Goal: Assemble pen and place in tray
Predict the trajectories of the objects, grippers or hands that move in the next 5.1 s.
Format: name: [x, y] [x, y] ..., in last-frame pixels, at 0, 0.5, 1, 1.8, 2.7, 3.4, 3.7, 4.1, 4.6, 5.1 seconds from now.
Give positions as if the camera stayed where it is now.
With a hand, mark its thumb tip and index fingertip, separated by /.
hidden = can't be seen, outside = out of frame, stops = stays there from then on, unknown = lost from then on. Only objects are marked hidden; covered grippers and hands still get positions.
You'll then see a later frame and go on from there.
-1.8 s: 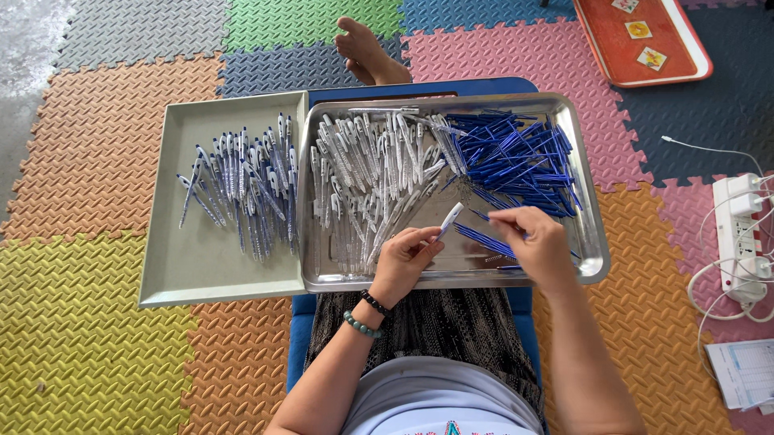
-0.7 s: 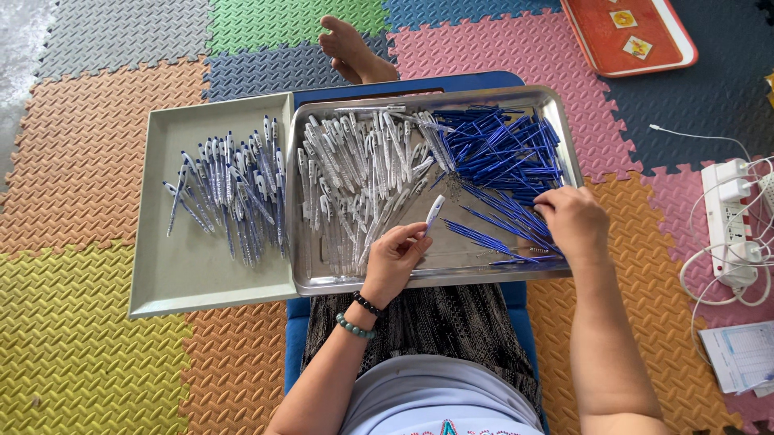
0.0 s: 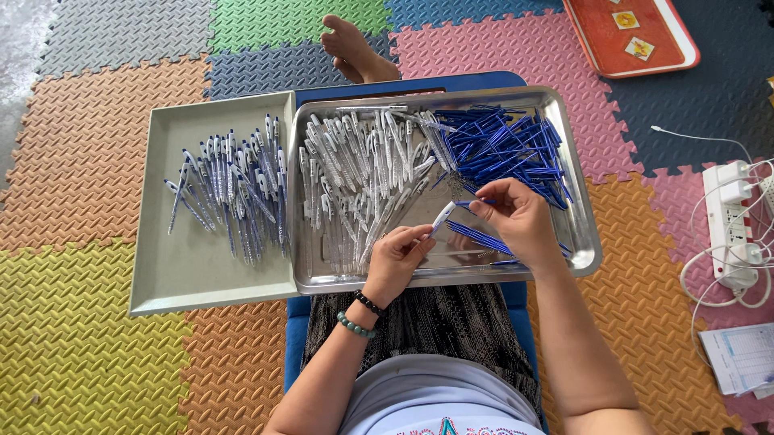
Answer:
clear pen barrel with white clip: [437, 224] [439, 224] [436, 224] [436, 224] [436, 223] [431, 216] [425, 209] [319, 192] hidden hidden
blue pen push button: [469, 203] [473, 194] [460, 195] [457, 194] [452, 200] [444, 192] [432, 182] hidden hidden hidden
left hand: [434, 243]/[433, 229] [435, 244]/[435, 230] [434, 244]/[435, 230] [434, 243]/[433, 228] [433, 243]/[432, 228] [433, 239]/[429, 225] [424, 233]/[422, 222] [333, 205]/[324, 191] [350, 205]/[349, 200] [410, 224]/[401, 227]
right hand: [471, 203]/[477, 193] [470, 187]/[475, 188] [461, 193]/[456, 178] [453, 197]/[449, 186] [450, 200]/[449, 198] [484, 180]/[481, 179] [476, 200]/[474, 198] [475, 203]/[480, 203] [476, 195]/[477, 187] [483, 195]/[479, 183]

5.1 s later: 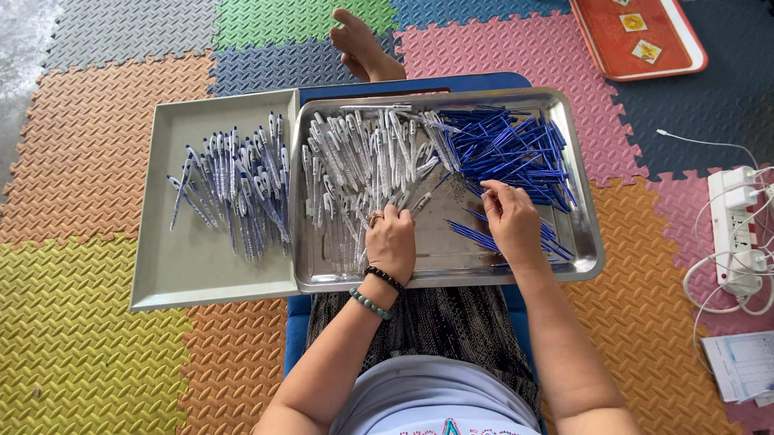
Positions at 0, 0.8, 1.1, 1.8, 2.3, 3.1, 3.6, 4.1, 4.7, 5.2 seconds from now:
clear pen barrel with white clip: [417, 208] [434, 216] [434, 216] [424, 208] [426, 211] [430, 209] [437, 215] stops
blue ink refill: hidden hidden hidden hidden [478, 235] [486, 210] [491, 178] [465, 193] [446, 209] [435, 218]
left hand: [412, 224]/[403, 227] [425, 233]/[430, 215] [426, 231]/[431, 213] [415, 226]/[421, 210] [417, 226]/[423, 210] [422, 229]/[425, 214] [427, 233]/[432, 217] stops
right hand: [486, 197]/[483, 185] [458, 197]/[464, 187] [450, 201]/[455, 195] [459, 203]/[463, 192] [475, 231]/[475, 227] [472, 212]/[475, 197] [491, 177]/[492, 171] [458, 200]/[494, 152] [458, 194]/[455, 184] [493, 184]/[489, 179]

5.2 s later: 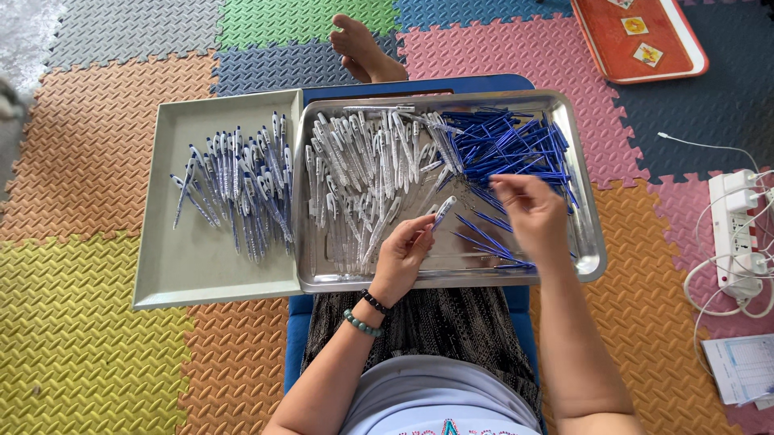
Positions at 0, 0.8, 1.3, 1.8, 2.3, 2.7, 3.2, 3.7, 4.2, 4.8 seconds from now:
blue pen push button: hidden hidden [460, 231] [478, 193] [468, 197] [466, 197] [469, 201] [460, 206] stops
right hand: [496, 186]/[493, 180] [528, 205]/[530, 200] [446, 240]/[450, 229] [479, 187]/[489, 179] [463, 195]/[476, 185] [459, 198]/[474, 186] [462, 197]/[481, 189] [465, 196]/[469, 191] [467, 195]/[468, 193] [466, 197]/[464, 195]

